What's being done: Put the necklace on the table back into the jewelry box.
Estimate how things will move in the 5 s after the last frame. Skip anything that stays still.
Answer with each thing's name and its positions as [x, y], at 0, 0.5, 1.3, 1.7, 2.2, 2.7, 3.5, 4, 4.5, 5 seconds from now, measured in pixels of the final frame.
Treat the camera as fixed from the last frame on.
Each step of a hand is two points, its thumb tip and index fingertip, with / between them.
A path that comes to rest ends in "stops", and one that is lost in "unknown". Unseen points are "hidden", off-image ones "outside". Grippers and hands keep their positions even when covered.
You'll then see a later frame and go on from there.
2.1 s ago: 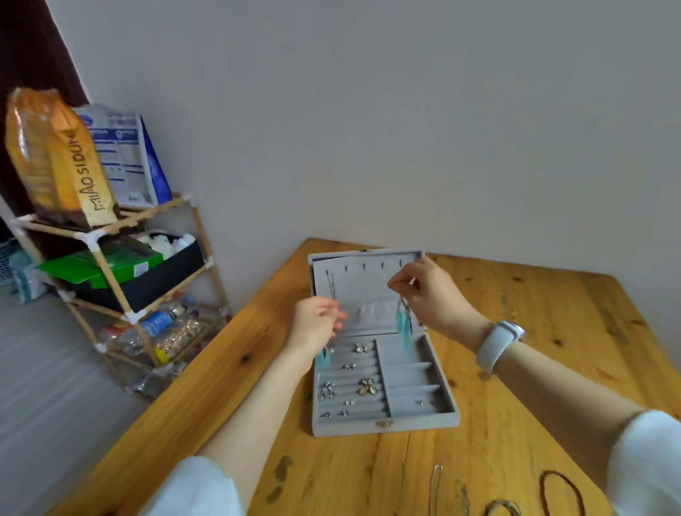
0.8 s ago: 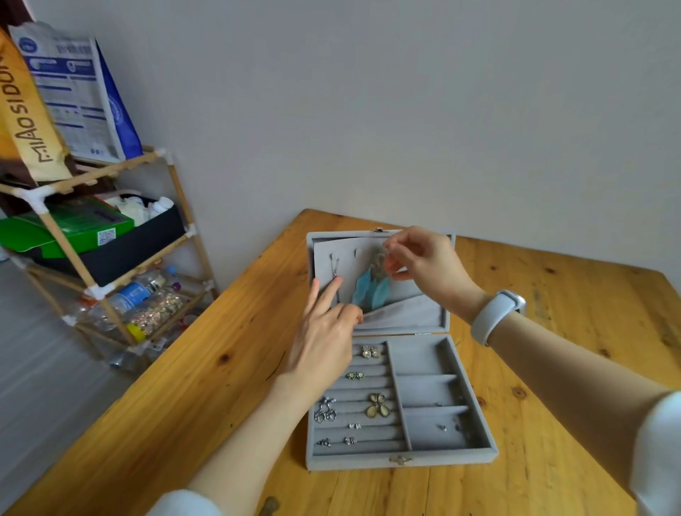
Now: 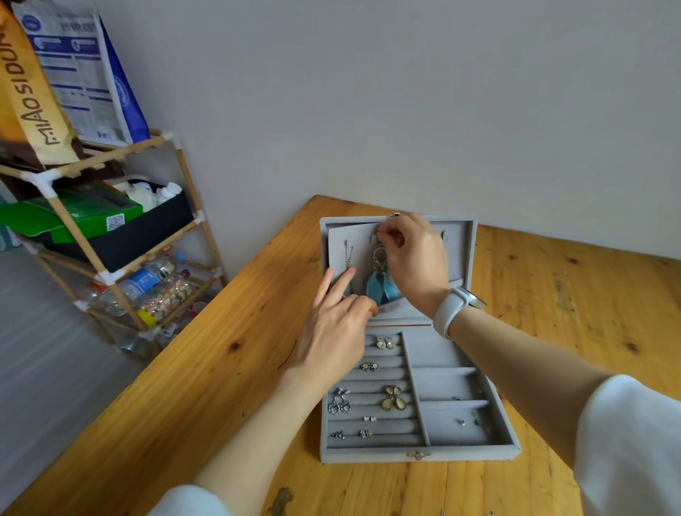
turquoise feather earring: hidden [353, 336] [355, 349] [377, 300] [429, 265] [391, 275] [380, 288] [381, 281] [374, 282] [379, 270]
left hand: [357, 314]/[368, 315] [355, 290]/[367, 291] [364, 314]/[371, 314] [374, 292]/[379, 279] [374, 320]/[383, 284] [370, 329]/[374, 302] [373, 324]/[372, 313] [371, 329]/[373, 312] [373, 331]/[375, 311] [368, 343]/[371, 307]
right hand: [385, 231]/[380, 231] [400, 277]/[389, 272] [372, 306]/[375, 314] [399, 277]/[397, 283] [441, 214]/[437, 218] [408, 229]/[405, 233] [393, 252]/[388, 258] [387, 230]/[382, 234] [382, 249]/[374, 237] [422, 296]/[408, 270]

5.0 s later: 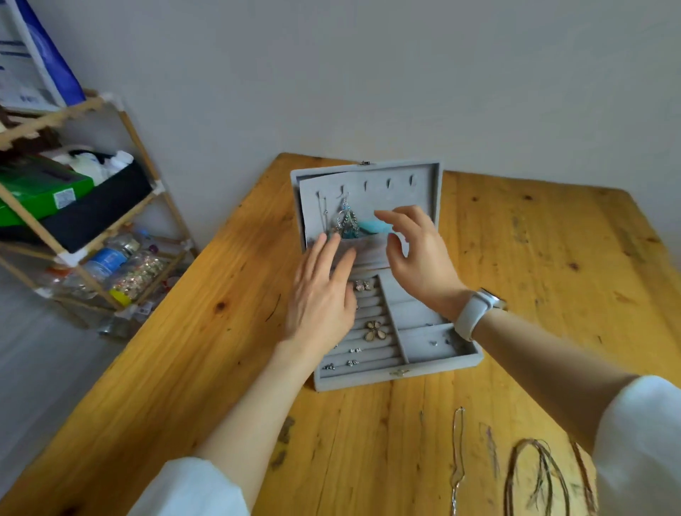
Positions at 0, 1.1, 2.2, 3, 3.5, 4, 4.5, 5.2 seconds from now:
brown cord necklace with white pendant: [535, 477] [556, 511] [421, 113] [439, 109] [423, 113] [407, 186] [392, 206] [383, 201]
left hand: [347, 284]/[347, 252] [431, 402]/[425, 362] [397, 259]/[381, 245] [423, 211]/[401, 234] [387, 205]/[375, 215] [390, 249]/[383, 246] [381, 252]/[378, 233] [385, 260]/[383, 227]
right hand: [393, 235]/[378, 214] [560, 394]/[563, 404] [451, 24]/[447, 21] [468, 17]/[466, 16] outside [417, 119]/[417, 122] [398, 175]/[390, 174] [407, 185]/[402, 189]

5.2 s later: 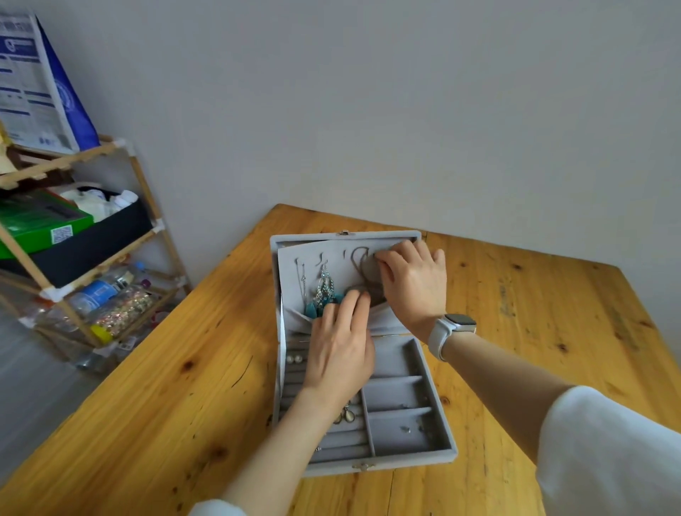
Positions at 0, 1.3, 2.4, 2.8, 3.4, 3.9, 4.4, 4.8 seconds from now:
dark red beaded cord necklace: hidden hidden outside outside outside outside [476, 359] [448, 281]
left hand: [363, 333]/[363, 297] [335, 315]/[330, 310] [340, 350]/[342, 320] outside outside outside [398, 362]/[395, 353] [399, 269]/[398, 262]
right hand: [389, 257]/[384, 260] [362, 302]/[364, 305] [401, 341]/[386, 305] outside outside/[573, 515] outside [587, 335]/[568, 322] [521, 238]/[499, 226]

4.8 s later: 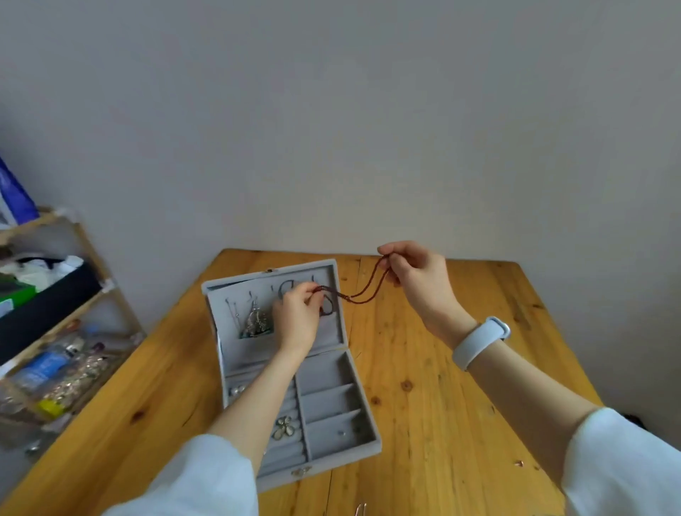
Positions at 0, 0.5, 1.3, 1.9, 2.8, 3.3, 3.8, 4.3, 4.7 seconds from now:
dark red beaded cord necklace: [356, 297] [359, 302] [323, 302] [316, 299] stops
left hand: [320, 293]/[320, 287] [316, 309]/[311, 309] [312, 321]/[298, 313] [318, 329]/[311, 335] [304, 343]/[307, 333] [289, 354]/[297, 335] [293, 361]/[297, 337] [361, 471]/[359, 447] outside
right hand: [396, 255]/[378, 248] [393, 261]/[376, 256] [326, 267]/[313, 266] [329, 270]/[318, 267] [331, 282]/[324, 281] [324, 329]/[314, 314] [336, 355]/[324, 327] [419, 466]/[401, 447] outside

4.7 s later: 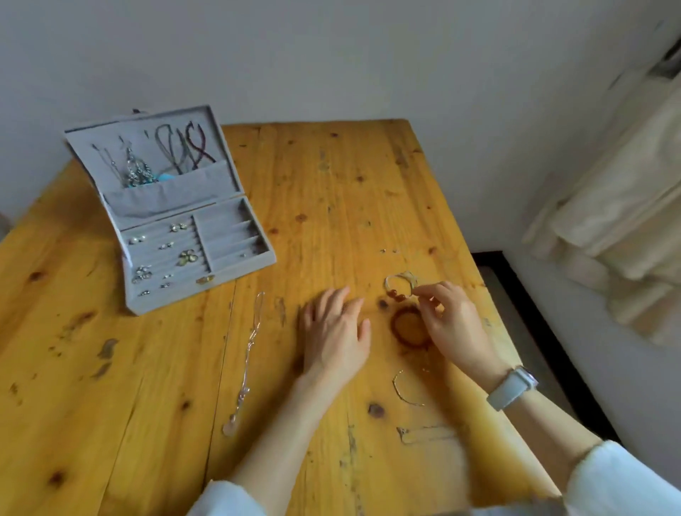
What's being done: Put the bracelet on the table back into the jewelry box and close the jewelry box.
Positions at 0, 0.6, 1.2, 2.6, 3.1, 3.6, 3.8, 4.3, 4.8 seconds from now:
red bead bracelet: [411, 327] [411, 327] [373, 296] [218, 221] stops
pale cord bracelet with red beads: [400, 286] [421, 269] [409, 259] [243, 197] [223, 221] stops
thin silver bracelet: [417, 386] [417, 386] [417, 386] [417, 386] [417, 386] [417, 386] [417, 386] [417, 386] [407, 359]
left hand: [366, 315]/[360, 293] [371, 307]/[366, 291] [367, 282]/[370, 282] [207, 231]/[198, 212] [206, 234]/[196, 211] [217, 229]/[209, 208] [281, 262]/[276, 244] [355, 355]/[349, 325] [342, 333]/[351, 317]
right hand: [421, 298]/[410, 292] [431, 249]/[428, 252] [411, 244]/[407, 245] [242, 185]/[239, 187] [232, 203]/[231, 203] [264, 207]/[251, 206] [320, 241]/[308, 240] [431, 357]/[423, 350] [400, 329]/[397, 333]

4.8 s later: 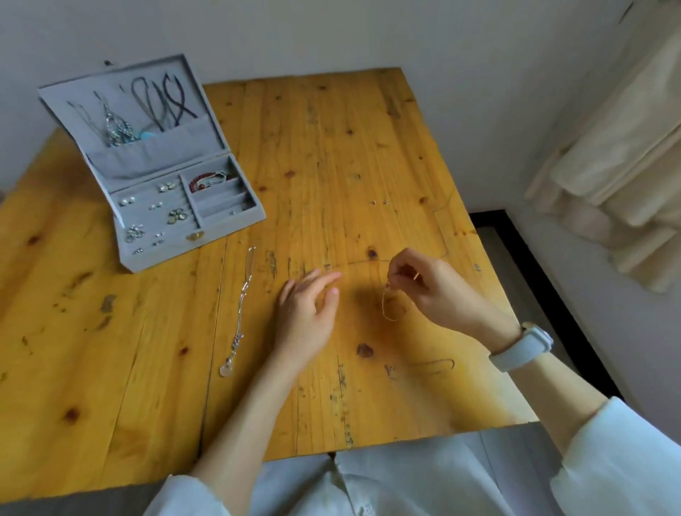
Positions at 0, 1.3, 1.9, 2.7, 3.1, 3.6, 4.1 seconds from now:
thin silver bracelet: [395, 301] [224, 192] stops
silver chain necklace with round pendant: [240, 314] [240, 314] [240, 314] [303, 209] [406, 116] [418, 135] [418, 136]
left hand: [334, 282]/[344, 269] [204, 200]/[206, 199] [205, 279]/[216, 274] [261, 233]/[272, 227] [360, 172]/[355, 156] [366, 165]/[357, 145] [362, 167]/[356, 152]
right hand: [390, 276]/[387, 279] [243, 179]/[241, 182] [251, 306]/[237, 296] [319, 176]/[301, 183] [413, 93]/[409, 104] [428, 103]/[419, 107] [406, 162]/[400, 160]

